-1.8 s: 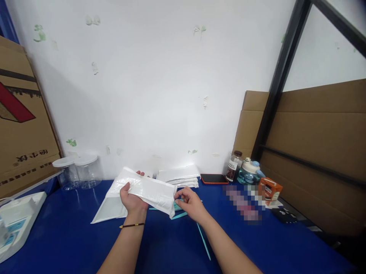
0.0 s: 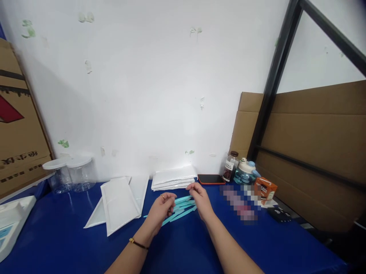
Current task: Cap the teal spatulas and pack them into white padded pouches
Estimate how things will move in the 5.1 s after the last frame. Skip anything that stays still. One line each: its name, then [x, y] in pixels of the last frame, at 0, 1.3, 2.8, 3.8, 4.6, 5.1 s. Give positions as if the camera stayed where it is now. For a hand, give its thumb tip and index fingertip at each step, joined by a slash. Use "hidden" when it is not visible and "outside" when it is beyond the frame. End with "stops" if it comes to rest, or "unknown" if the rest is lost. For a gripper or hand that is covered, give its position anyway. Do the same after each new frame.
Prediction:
left hand: [175, 197]/[174, 198] [168, 195]/[172, 194] [165, 195]/[166, 194] [173, 207]/[172, 206] [162, 197]/[162, 195] [171, 207]/[169, 208]
right hand: [190, 191]/[188, 190] [193, 194]/[190, 193] [183, 202]/[185, 201] [195, 211]/[193, 207] [191, 205]/[192, 205] [188, 208]/[188, 203]

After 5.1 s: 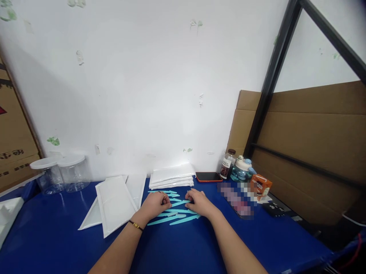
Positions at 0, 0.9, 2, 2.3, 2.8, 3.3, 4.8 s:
teal spatula: [185, 220] [185, 220] [185, 220] [185, 220] [185, 220] [185, 220] [165, 218]
left hand: [170, 205]/[168, 206] [168, 202]/[167, 202] [163, 214]/[162, 212] [164, 202]/[163, 202] [167, 224]/[166, 217] [166, 203]/[165, 204] [157, 219]/[158, 219]
right hand: [187, 206]/[187, 201] [191, 214]/[191, 209] [178, 208]/[178, 208] [187, 197]/[187, 200] [180, 221]/[182, 216] [183, 202]/[184, 200] [199, 202]/[197, 203]

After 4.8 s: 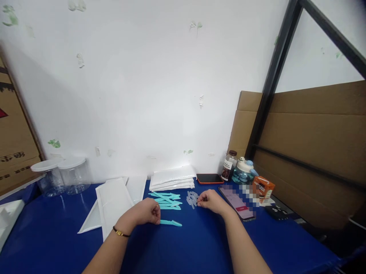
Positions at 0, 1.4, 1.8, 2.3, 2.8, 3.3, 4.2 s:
teal spatula: hidden hidden hidden hidden hidden [165, 208] [166, 219]
clear plastic cap: [198, 202] [186, 216] [184, 216] [180, 217] [178, 218] [181, 226] [181, 226]
clear plastic cap: hidden hidden hidden hidden hidden [200, 200] [180, 219]
left hand: [157, 223]/[158, 222] [164, 222]/[162, 221] [163, 220]/[161, 220] [163, 220]/[161, 221] [162, 220]/[160, 220] [162, 212]/[163, 207] [161, 220]/[160, 220]
right hand: [200, 205]/[199, 206] [192, 218]/[187, 212] [188, 218]/[186, 215] [184, 220]/[183, 217] [184, 219]/[182, 219] [202, 200]/[200, 201] [185, 219]/[185, 218]

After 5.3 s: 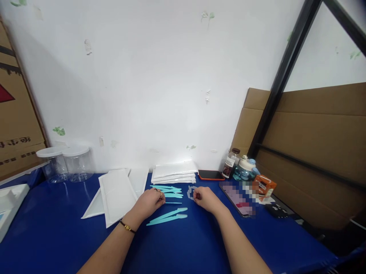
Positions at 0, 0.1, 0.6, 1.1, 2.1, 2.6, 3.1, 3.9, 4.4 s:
teal spatula: [167, 203] [167, 203] [169, 207] [169, 211] stops
teal spatula: hidden hidden hidden [166, 199] [166, 202] [167, 202] [169, 205] [169, 209] [169, 209]
clear plastic cap: [194, 195] [193, 199] [181, 206] [185, 211] stops
clear plastic cap: hidden hidden hidden [188, 196] [189, 205] [184, 202] [181, 205] [183, 209] [183, 209]
clear plastic cap: hidden hidden hidden hidden hidden hidden hidden [192, 196] [183, 200]
left hand: [163, 201]/[163, 206] [163, 201]/[162, 206] [166, 203]/[165, 209] [163, 198]/[164, 198] [162, 202]/[162, 203] [163, 202]/[163, 204] [165, 204]/[165, 206] [163, 199]/[163, 200] [164, 201]/[163, 202]
right hand: [198, 200]/[195, 200] [198, 200]/[193, 199] [187, 205]/[180, 207] [191, 197]/[187, 195] [193, 204]/[187, 204] [188, 201]/[187, 205] [185, 204]/[184, 207] [196, 198]/[195, 200] [189, 200]/[189, 203]

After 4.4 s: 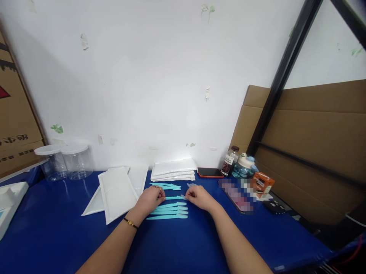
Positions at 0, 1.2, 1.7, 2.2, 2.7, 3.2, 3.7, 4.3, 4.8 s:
teal spatula: [167, 198] [171, 201] [172, 205] stops
clear plastic cap: [183, 197] [185, 200] [188, 204] stops
clear plastic cap: hidden hidden [195, 187] [193, 192] [191, 194] [189, 196] [189, 197] [185, 202] [185, 202]
left hand: [164, 198]/[163, 200] [165, 201]/[165, 203] [161, 192]/[161, 192] [163, 197]/[165, 200] [164, 201]/[164, 202] [164, 202]/[163, 204] [163, 202]/[162, 204] [166, 197]/[166, 196] [163, 197]/[162, 199]
right hand: [189, 197]/[188, 200] [188, 200]/[186, 204] [197, 190]/[196, 189] [197, 193]/[194, 195] [194, 194]/[193, 195] [193, 195]/[190, 197] [192, 197]/[190, 199] [193, 189]/[189, 189] [191, 190]/[189, 191]

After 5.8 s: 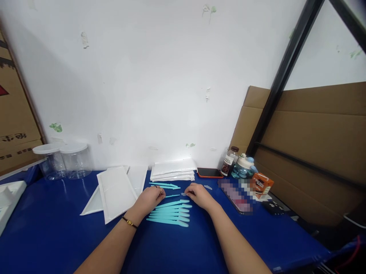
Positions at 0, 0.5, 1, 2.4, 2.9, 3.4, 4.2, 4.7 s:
teal spatula: hidden hidden [164, 187] [168, 196] stops
teal spatula: hidden hidden [163, 185] [163, 185] [163, 185] [163, 185] [164, 192] [163, 192]
clear plastic cap: [209, 188] [209, 188] [206, 186] [183, 196] stops
clear plastic cap: hidden [199, 188] [199, 188] hidden hidden hidden [196, 189] [190, 196]
left hand: [163, 196]/[164, 199] [166, 197]/[167, 201] [161, 193]/[164, 188] [164, 194]/[165, 198] [163, 195]/[163, 199] [162, 194]/[162, 198] [159, 191]/[159, 194] [162, 190]/[163, 191]
right hand: [189, 194]/[185, 195] [184, 197]/[178, 199] [207, 189]/[204, 190] [187, 195]/[181, 197] [188, 195]/[182, 197] [189, 195]/[184, 196] [198, 191]/[196, 190] [192, 190]/[190, 191]

